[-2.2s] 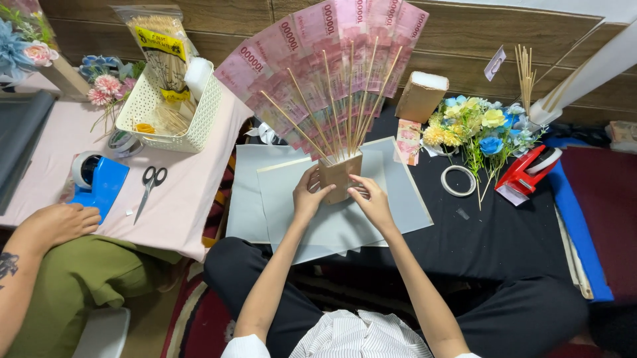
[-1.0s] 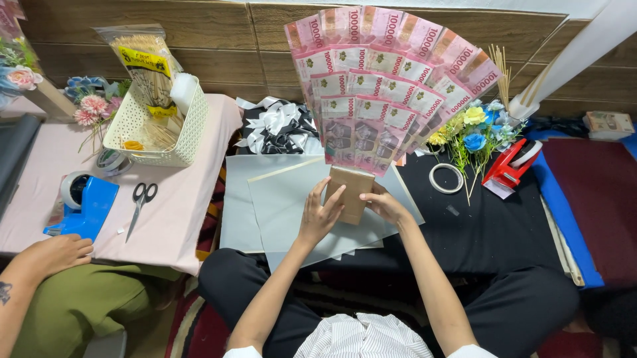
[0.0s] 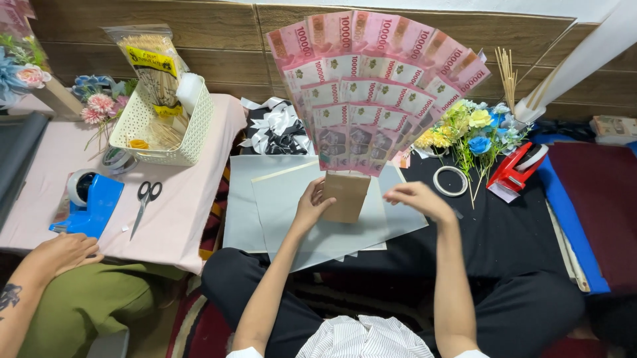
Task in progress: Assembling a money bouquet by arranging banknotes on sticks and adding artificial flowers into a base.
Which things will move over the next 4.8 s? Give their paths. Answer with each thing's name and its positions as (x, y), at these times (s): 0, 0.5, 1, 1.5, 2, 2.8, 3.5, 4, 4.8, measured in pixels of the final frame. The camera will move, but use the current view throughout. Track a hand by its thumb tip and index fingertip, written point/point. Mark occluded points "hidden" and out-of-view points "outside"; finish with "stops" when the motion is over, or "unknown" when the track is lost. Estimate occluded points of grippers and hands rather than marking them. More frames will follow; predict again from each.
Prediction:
right hand: (388, 194)/(385, 198) (423, 74)/(424, 59) (429, 74)/(429, 77) (424, 72)/(423, 70) (441, 66)/(436, 61) (445, 80)/(444, 67) (420, 69)/(421, 55) (416, 62)/(416, 66) (419, 64)/(422, 67)

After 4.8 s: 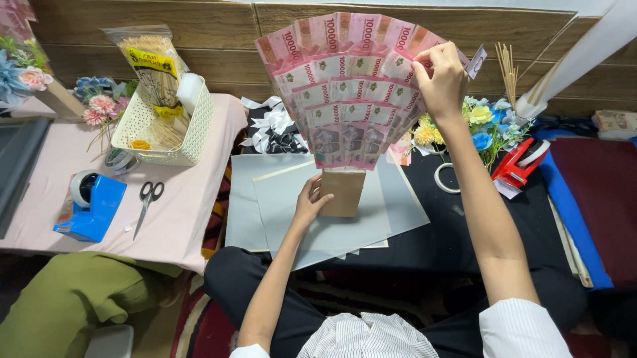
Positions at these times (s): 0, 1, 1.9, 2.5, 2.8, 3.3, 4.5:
fan of pink banknotes on brown base: (353, 106) (339, 92) (315, 105) (313, 105) (319, 107) stops
right hand: (417, 62)/(419, 65) (335, 190)/(355, 165) (338, 159)/(335, 156) (335, 159)/(335, 159) (338, 160)/(337, 160) (335, 162)/(336, 160) (335, 165)/(339, 165)

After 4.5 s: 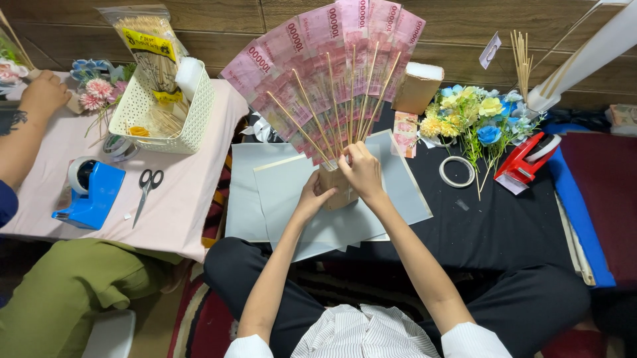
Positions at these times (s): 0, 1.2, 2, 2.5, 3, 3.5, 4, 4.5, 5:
fan of pink banknotes on brown base: (328, 100) (390, 95) (376, 94) (385, 92) (389, 76) (398, 44) (391, 28) stops
left hand: (341, 189)/(329, 168) (347, 196)/(340, 165) (351, 198)/(330, 163) (350, 197)/(334, 163) (334, 206)/(336, 188) (334, 226)/(339, 205) (328, 230)/(336, 207) (328, 227)/(336, 206) (330, 224)/(337, 209)
right hand: (341, 158)/(345, 158) (361, 176)/(362, 165) (366, 182)/(365, 160) (367, 182)/(372, 159) (378, 166)/(382, 146) (391, 127)/(403, 106) (387, 110)/(390, 99) (390, 110)/(390, 101) (387, 114)/(401, 98)

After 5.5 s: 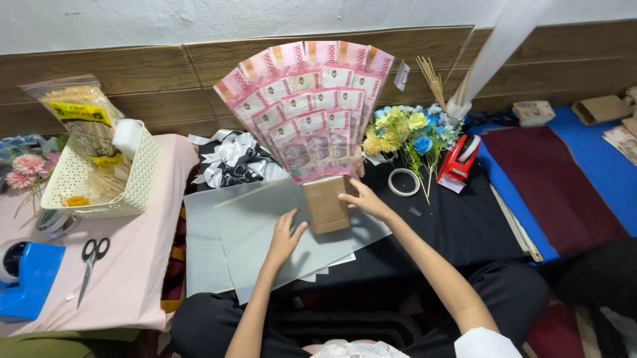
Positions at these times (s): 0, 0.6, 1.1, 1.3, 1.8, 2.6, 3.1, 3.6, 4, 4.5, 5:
fan of pink banknotes on brown base: (312, 124) (302, 139) (293, 135) (298, 137) (294, 137) stops
yellow pompom artificial flower: (388, 143) (388, 143) (388, 143) (388, 143) (388, 143) (405, 133) (423, 140) (399, 140) (393, 140) (383, 140) (383, 136)
right hand: (337, 196)/(343, 175) (356, 221)/(353, 200) (401, 167)/(395, 162) (396, 157)/(396, 148) (404, 147)/(403, 130) (413, 138)/(414, 133) (421, 150)/(419, 144) (407, 148)/(401, 138) (404, 147)/(398, 144) (391, 146)/(387, 146) (390, 142)/(388, 142)

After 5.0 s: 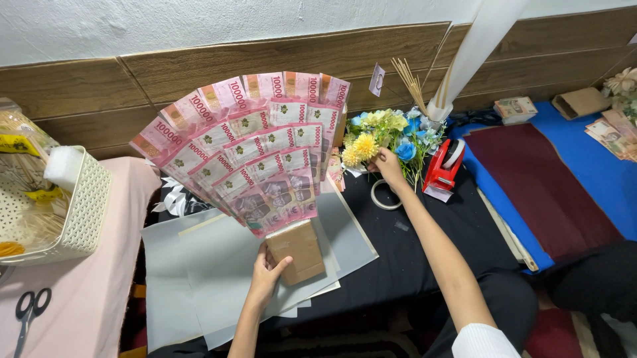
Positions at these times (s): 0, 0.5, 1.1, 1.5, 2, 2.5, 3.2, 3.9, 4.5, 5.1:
yellow pompom artificial flower: (364, 147) (377, 165) (355, 197) (312, 202) (310, 198) (312, 196) (304, 201) (306, 216) (297, 215) (305, 213)
right hand: (371, 155)/(369, 156) (380, 173)/(377, 169) (349, 204)/(351, 201) (312, 206)/(312, 203) (313, 206)/(310, 199) (314, 201)/(315, 203) (307, 207)/(308, 205) (309, 221)/(306, 215) (299, 223)/(300, 213) (311, 218)/(316, 211)

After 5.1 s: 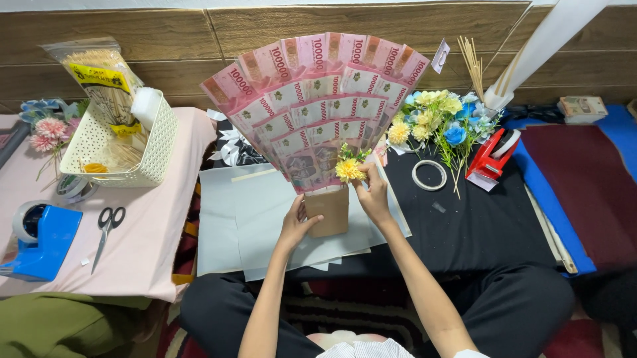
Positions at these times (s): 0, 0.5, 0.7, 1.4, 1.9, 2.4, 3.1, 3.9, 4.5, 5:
yellow pompom artificial flower: (398, 132) (398, 132) (398, 132) (398, 132) (403, 124) (414, 156) (291, 172) (281, 173) (282, 177) (289, 173)
right hand: (353, 178)/(359, 171) (352, 182)/(357, 176) (350, 183)/(355, 176) (415, 149)/(413, 143) (415, 136)/(414, 137) (395, 168)/(399, 164) (305, 180)/(305, 184) (303, 180)/(302, 187) (304, 183)/(304, 192) (303, 180)/(308, 189)

